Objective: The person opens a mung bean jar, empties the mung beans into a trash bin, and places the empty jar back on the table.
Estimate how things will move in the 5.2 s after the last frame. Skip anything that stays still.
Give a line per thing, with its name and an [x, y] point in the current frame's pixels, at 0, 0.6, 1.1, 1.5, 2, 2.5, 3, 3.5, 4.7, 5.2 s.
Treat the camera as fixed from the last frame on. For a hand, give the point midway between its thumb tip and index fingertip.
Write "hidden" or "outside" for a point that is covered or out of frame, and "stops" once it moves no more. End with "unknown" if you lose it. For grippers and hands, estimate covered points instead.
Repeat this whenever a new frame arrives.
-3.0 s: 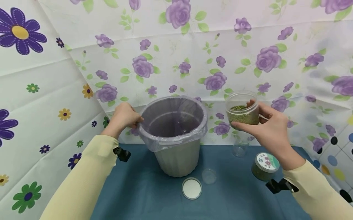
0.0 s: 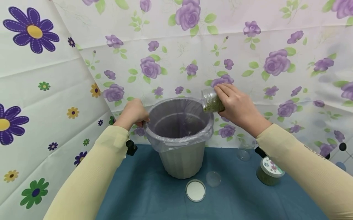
open clear plastic jar: [213, 101] [212, 102] [212, 102] [211, 102] [211, 101] [210, 101] [207, 99] stops
right hand: [214, 100] [213, 102] [214, 102] [213, 102] [213, 102] [212, 101] [208, 98] stops

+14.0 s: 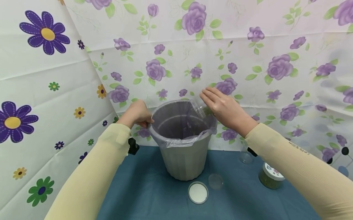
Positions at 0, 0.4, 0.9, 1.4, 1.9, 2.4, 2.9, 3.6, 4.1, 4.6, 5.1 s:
open clear plastic jar: [201, 106] [201, 106] [201, 107] [200, 109] [200, 110] [199, 110] [200, 109] [201, 110] [204, 110] [218, 104] [235, 108]
right hand: [202, 100] [201, 99] [201, 100] [201, 102] [200, 105] [200, 105] [201, 103] [202, 104] [205, 106] [217, 106] [232, 109]

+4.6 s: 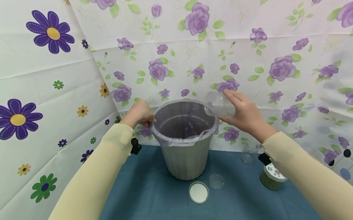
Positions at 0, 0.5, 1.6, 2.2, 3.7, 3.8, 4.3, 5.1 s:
open clear plastic jar: [220, 105] [237, 108] [236, 146] [232, 156] stops
left hand: [152, 121] [153, 120] [153, 121] [153, 122] [147, 118] [143, 118] [155, 152] [184, 179]
right hand: [219, 106] [233, 110] [231, 147] [228, 155] [233, 160] [233, 161] [235, 165] [237, 174]

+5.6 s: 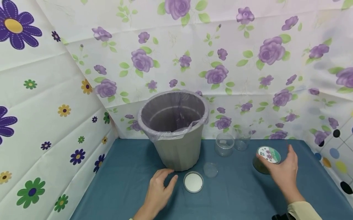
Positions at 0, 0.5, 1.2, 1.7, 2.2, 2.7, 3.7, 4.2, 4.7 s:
mung bean jar with floral lid: [266, 159] [266, 160] [257, 160] [232, 163] [218, 169] [216, 176] [213, 180] stops
left hand: [175, 171] [176, 172] [178, 173] [185, 172] [200, 162] [214, 169] [211, 173] [207, 169] [207, 172]
right hand: [269, 148] [263, 157] [252, 159] [229, 163] [216, 167] [211, 174] [209, 179] [211, 177] [212, 178]

